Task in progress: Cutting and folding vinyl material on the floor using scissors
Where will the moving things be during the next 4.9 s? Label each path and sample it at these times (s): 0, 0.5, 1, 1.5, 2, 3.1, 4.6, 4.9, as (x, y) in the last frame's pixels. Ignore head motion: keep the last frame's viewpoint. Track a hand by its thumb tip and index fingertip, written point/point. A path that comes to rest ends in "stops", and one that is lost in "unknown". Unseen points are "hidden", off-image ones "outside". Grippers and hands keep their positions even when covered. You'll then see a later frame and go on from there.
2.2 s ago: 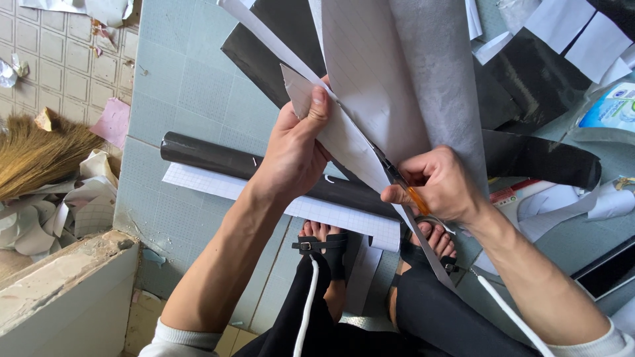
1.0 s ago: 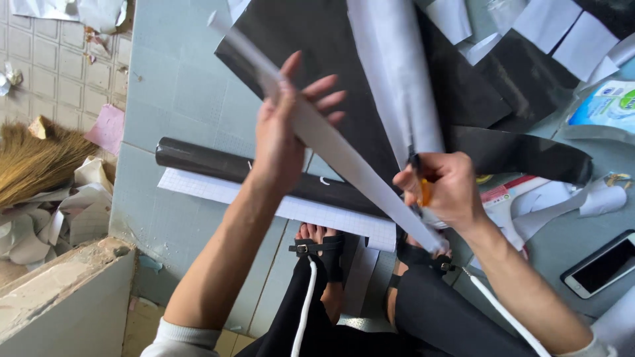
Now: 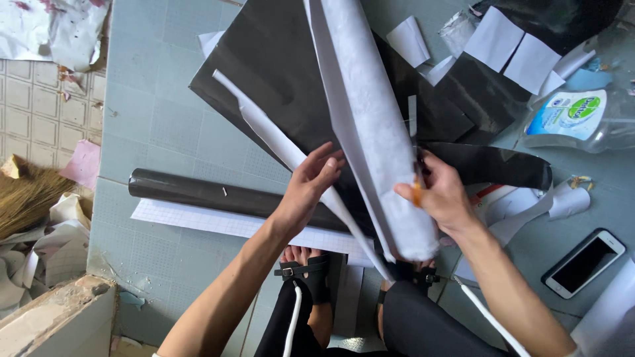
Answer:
orange-handled scissors: (417, 164) (393, 181) (418, 165) (422, 161) (428, 158) (408, 186) (437, 137) (465, 113)
large grey marbled vinyl sheet: (375, 124) (314, 124) (238, 109) (246, 118) (256, 136) (352, 117) (392, 159) (388, 160)
left hand: (335, 160)/(333, 143) (343, 148)/(319, 136) (303, 139)/(301, 130) (339, 167)/(325, 150) (317, 148)/(302, 158) (394, 249)/(377, 176) (345, 198)/(353, 197) (336, 184)/(349, 177)
right hand: (390, 191)/(402, 158) (371, 217)/(371, 184) (385, 189)/(392, 169) (389, 188)/(400, 165) (391, 179)/(397, 151) (389, 217)/(392, 171) (392, 159)/(456, 102) (444, 145)/(498, 88)

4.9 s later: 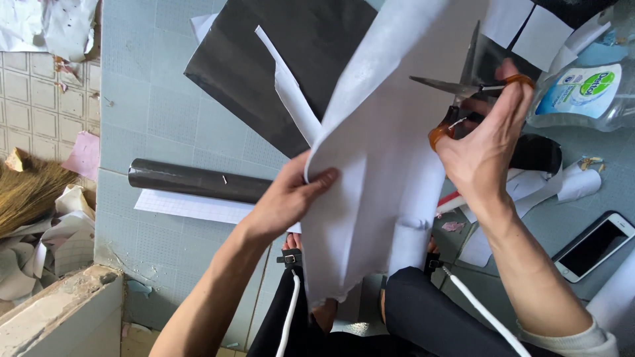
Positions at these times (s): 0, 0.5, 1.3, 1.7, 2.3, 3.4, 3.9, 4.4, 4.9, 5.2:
orange-handled scissors: (464, 96) (437, 134) (442, 170) (445, 174) (453, 128) (445, 126) (419, 209) (396, 240) (395, 233) (392, 229)
large grey marbled vinyl sheet: (382, 149) (321, 129) (291, 134) (260, 126) (242, 127) (286, 113) (283, 109) (296, 106) (292, 107) (300, 109)
short rolled vinyl offcut: hidden (420, 210) (452, 244) (450, 242) (451, 191) (461, 141) (394, 162) (396, 159) (393, 154) (392, 153)
left hand: (331, 175)/(345, 167) (260, 135)/(264, 122) (214, 116)/(216, 96) (177, 103)/(177, 86) (154, 103)/(156, 91) (361, 192)/(369, 149) (349, 192)/(371, 149) (353, 195)/(375, 144) (355, 179)/(379, 142) (346, 147)/(380, 117)
right hand: (444, 131)/(498, 68) (425, 172)/(418, 127) (450, 210)/(421, 174) (454, 212)/(417, 174) (463, 168)/(456, 132) (457, 145)/(482, 117) (405, 231)/(436, 210) (398, 265)/(407, 269) (381, 247)/(400, 261) (383, 244)/(396, 258)

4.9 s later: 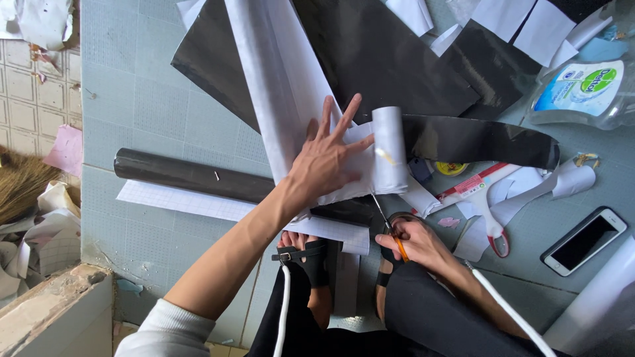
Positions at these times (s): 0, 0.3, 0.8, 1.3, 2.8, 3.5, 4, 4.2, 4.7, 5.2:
orange-handled scissors: (390, 228) (387, 224) (385, 228) (385, 223) (395, 215) (399, 217) (404, 219) stops
large grey marbled vinyl sheet: (286, 99) (294, 101) (293, 103) (286, 104) (299, 108) (289, 101) (288, 101) (284, 101) stops
short rolled vinyl offcut: (389, 149) (389, 147) (382, 149) (394, 150) (415, 138) (418, 141) (419, 138) (415, 142) stops
left hand: (351, 174)/(375, 137) (342, 141)/(376, 111) (360, 135)/(371, 104) (368, 151)/(378, 108) (390, 123)/(395, 120) (382, 120)/(370, 119) (389, 119)/(374, 122) stops
right hand: (376, 242)/(396, 256) (378, 240)/(391, 253) (377, 242)/(391, 255) (380, 241)/(390, 249) (384, 229)/(399, 247) (382, 233)/(398, 250) (395, 236)/(410, 252) (392, 237)/(410, 253) (388, 237)/(410, 252) (384, 231)/(410, 249)

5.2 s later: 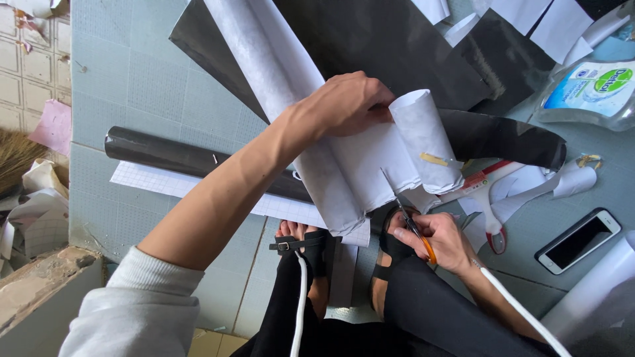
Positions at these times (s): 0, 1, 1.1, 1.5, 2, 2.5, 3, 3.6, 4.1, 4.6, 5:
orange-handled scissors: (408, 218) (414, 216) (417, 216) (424, 218) (434, 212) (428, 205) (427, 204) (423, 203) (425, 197) (428, 186) (418, 178)
large grey marbled vinyl sheet: (288, 89) (293, 100) (294, 100) (292, 100) (284, 108) (281, 112) (277, 117) (273, 127) (265, 112) (274, 95) (274, 95)
short rolled vinyl offcut: (426, 141) (419, 160) (422, 160) (426, 163) (447, 154) (449, 152) (451, 152) (449, 150) (438, 144) (442, 114) (446, 127)
left hand: (397, 112)/(379, 119) (402, 118)/(391, 131) (404, 118)/(395, 132) (413, 120)/(395, 136) (415, 126)/(400, 149) (422, 129)/(403, 150) (424, 132)/(406, 152) (423, 132)/(415, 147) (409, 112)/(407, 124) (404, 98)/(400, 109) (411, 101)/(410, 122)
right hand: (387, 228)/(413, 248) (392, 226)/(399, 234) (392, 225)/(399, 236) (405, 227)/(409, 222) (424, 226)/(438, 232) (419, 221)/(438, 229) (423, 220)/(444, 229) (417, 216)/(434, 226) (416, 214)/(435, 226) (423, 200)/(462, 212) (406, 193)/(449, 207)

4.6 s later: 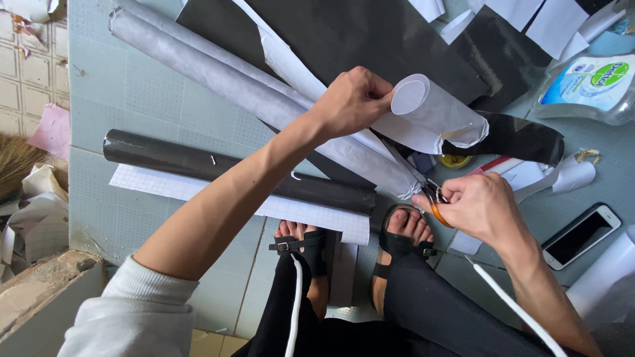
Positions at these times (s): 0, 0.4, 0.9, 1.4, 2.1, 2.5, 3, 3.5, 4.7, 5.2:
orange-handled scissors: (425, 186) (414, 178) (417, 177) (443, 161) (365, 163) (435, 117) (442, 90) stops
large grey marbled vinyl sheet: (263, 99) (263, 99) (263, 99) (263, 99) (278, 96) (245, 107) (291, 120) (323, 152) (144, 118) (269, 142)
short rolled vinyl offcut: (437, 114) (441, 127) (446, 108) (350, 34) stops
left hand: (398, 99)/(394, 110) (405, 102)/(405, 123) (402, 93)/(403, 110) (275, 81)/(200, 72) (307, 108)/(267, 104) (253, 104)/(227, 98) (341, 144)/(297, 132) (299, 133)/(247, 121) (97, 244)/(102, 241) (195, 153)/(255, 142)
right hand: (420, 200)/(459, 212) (403, 193)/(446, 207) (409, 188)/(446, 204) (421, 178)/(443, 148) (383, 177)/(390, 145) (431, 143)/(456, 124) (379, 193)/(391, 142) (407, 166)/(398, 157) outside (271, 44)/(268, 31)

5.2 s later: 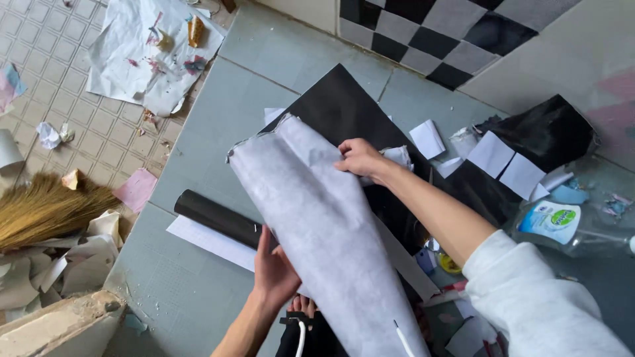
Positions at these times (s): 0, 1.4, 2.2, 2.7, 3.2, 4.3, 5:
large grey marbled vinyl sheet: (327, 233) (367, 186) (360, 180) (367, 197) (363, 191) (355, 200) (359, 195)
left hand: (264, 228)/(308, 230) (312, 184)/(281, 159) (308, 182)/(274, 161) (311, 200)/(320, 174) (336, 233)/(311, 173) (336, 233)/(310, 169) (339, 230)/(318, 169)
right hand: (338, 167)/(336, 158) (364, 104)/(374, 106) (366, 95)/(376, 99) (381, 133)/(394, 126) (415, 318)/(420, 315) (388, 319)/(398, 319) (415, 307)/(424, 324)

